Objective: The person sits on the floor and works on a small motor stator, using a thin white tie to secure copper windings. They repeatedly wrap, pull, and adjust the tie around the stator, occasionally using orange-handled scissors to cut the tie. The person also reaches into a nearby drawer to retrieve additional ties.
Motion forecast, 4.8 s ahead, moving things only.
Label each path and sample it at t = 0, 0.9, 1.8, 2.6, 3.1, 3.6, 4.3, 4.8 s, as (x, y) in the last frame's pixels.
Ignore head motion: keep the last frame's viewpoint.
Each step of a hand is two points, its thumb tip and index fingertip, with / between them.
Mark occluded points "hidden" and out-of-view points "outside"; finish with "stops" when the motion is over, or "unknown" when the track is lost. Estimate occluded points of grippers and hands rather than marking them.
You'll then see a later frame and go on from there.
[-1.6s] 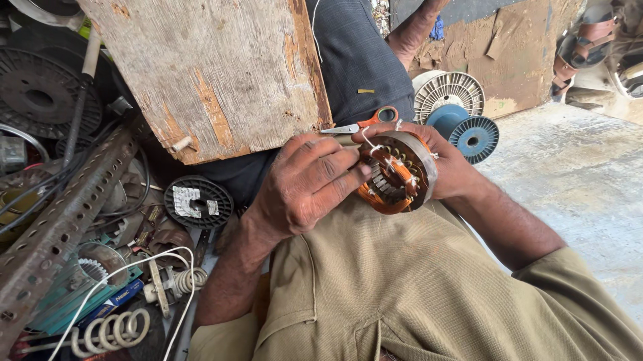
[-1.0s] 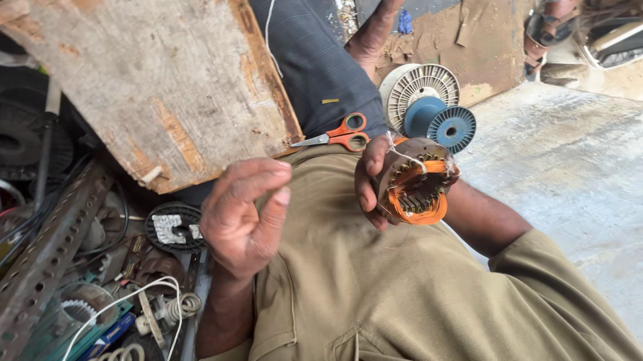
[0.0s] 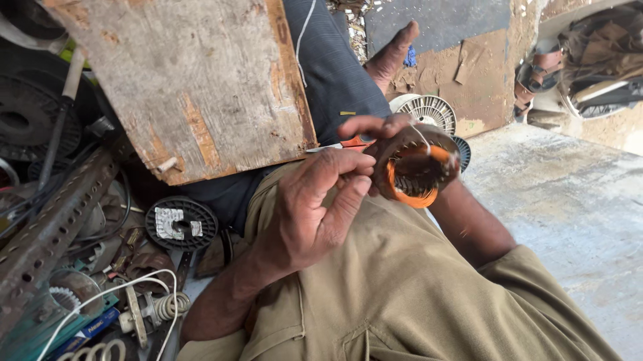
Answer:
small motor stator with copper windings: (418, 165) (390, 180) (376, 156) (362, 107) (366, 102) (369, 95) (371, 102) (367, 103)
left hand: (363, 183)/(365, 162) (351, 167)/(342, 138) (351, 139)/(347, 132) (231, 25)/(231, 14) outside unknown
right hand: (431, 158)/(386, 125) (382, 148)/(379, 136) (369, 161)/(372, 136) (358, 92)/(347, 75) (357, 107)/(350, 76) (358, 112)/(352, 72) (365, 90)/(354, 75) (363, 93)/(351, 77)

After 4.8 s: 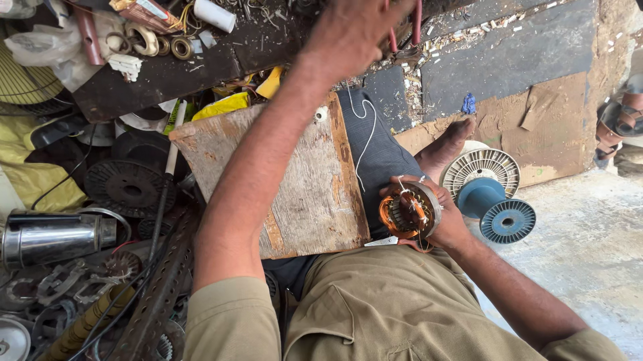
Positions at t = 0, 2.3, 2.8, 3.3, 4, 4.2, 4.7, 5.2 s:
red-handled pliers: (404, 18) outside stops
left hand: (375, 41)/outside (377, 39)/(393, 8) unknown

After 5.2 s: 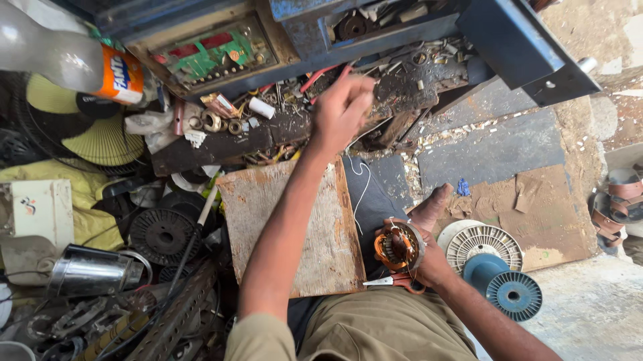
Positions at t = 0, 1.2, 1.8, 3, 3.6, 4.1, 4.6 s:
small motor stator with copper windings: (399, 247) (389, 285) (377, 282) (370, 269) (372, 268) (374, 262) (378, 258)
small yellowish insulation strip: (375, 82) hidden (312, 270) hidden hidden hidden (359, 254)
left hand: (368, 99)/(371, 92) (331, 280)/(331, 271) (310, 275)/(307, 272) (345, 270)/(345, 263) (350, 265)/(350, 257) (351, 259)/(350, 263) (351, 254)/(349, 255)
right hand: (397, 236)/(387, 224) (386, 276)/(370, 254) (365, 271)/(356, 250) (366, 255)/(354, 245) (367, 255)/(356, 245) (371, 253)/(360, 243) (373, 247)/(364, 241)

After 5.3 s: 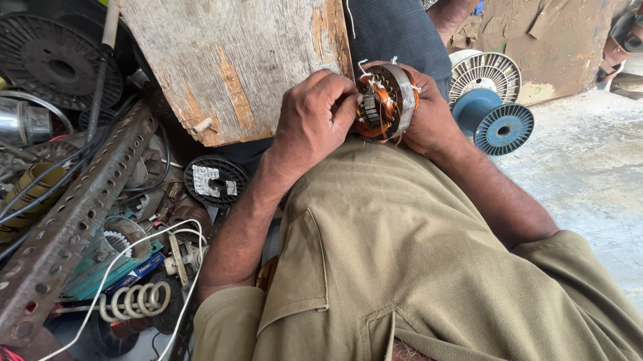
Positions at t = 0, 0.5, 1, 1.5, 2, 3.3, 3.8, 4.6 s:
small motor stator with copper windings: (385, 101) (382, 97) (377, 99) (382, 109) (376, 98) (399, 107) (397, 103) (402, 97)
small yellowish insulation strip: hidden hidden hidden (349, 103) hidden hidden (332, 104) (358, 103)
left hand: (356, 96)/(351, 94) (357, 91)/(352, 100) (349, 97)/(349, 96) (339, 104)/(338, 107) (328, 120)/(335, 110) (360, 117)/(383, 111) (333, 112)/(335, 100) (349, 106)/(356, 96)
right hand: (378, 86)/(366, 70) (378, 83)/(367, 78) (376, 86)/(363, 71) (378, 99)/(365, 88) (379, 96)/(362, 87) (394, 99)/(370, 89) (399, 99)/(373, 80) (392, 91)/(373, 83)

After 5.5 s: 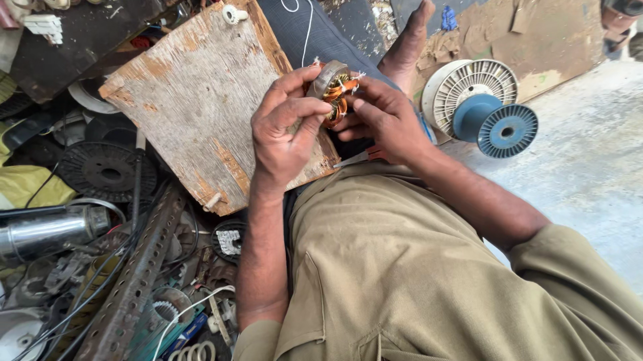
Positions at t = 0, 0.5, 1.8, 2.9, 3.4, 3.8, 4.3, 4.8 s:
left hand: (326, 108)/(328, 103) (335, 113)/(337, 106) (342, 116)/(343, 97) (344, 119)/(342, 99) (340, 118)/(339, 97) (341, 119)/(340, 97) (334, 120)/(334, 97) (334, 118)/(331, 94)
right hand: (356, 101)/(343, 81) (366, 116)/(364, 104) (355, 108)/(358, 101) (357, 117)/(349, 103) (356, 103)/(359, 96) (351, 99)/(356, 96) (344, 99)/(356, 75) (347, 101)/(353, 73)

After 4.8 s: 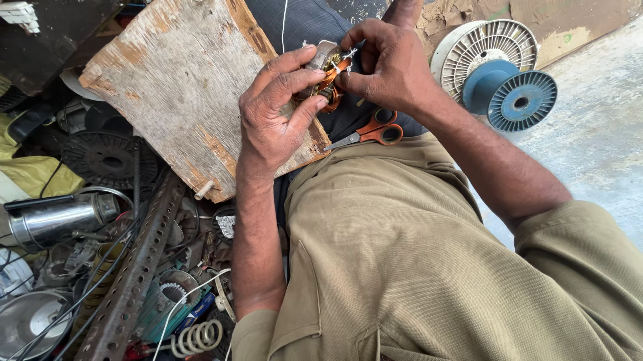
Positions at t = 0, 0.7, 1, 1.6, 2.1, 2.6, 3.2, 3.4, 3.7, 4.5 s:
small motor stator with copper windings: (327, 75) (322, 81) (323, 75) (312, 96) (320, 182) (331, 201) (324, 192) (327, 192) (327, 193) (336, 195)
left hand: (327, 101)/(321, 76) (324, 102)/(314, 76) (325, 101)/(318, 77) (286, 110)/(265, 81) (299, 213)/(290, 199) (338, 231)/(322, 223) (338, 235)/(321, 210) (341, 229)/(324, 214) (337, 218)/(317, 210) (326, 238)/(314, 221)
right hand: (343, 80)/(349, 48) (358, 97)/(360, 86) (343, 100)/(339, 80) (346, 138)/(332, 114) (343, 215)/(330, 195) (357, 225)/(344, 218) (349, 220)/(341, 208) (351, 218)/(340, 209) (352, 216)/(340, 204) (362, 219)/(350, 210)

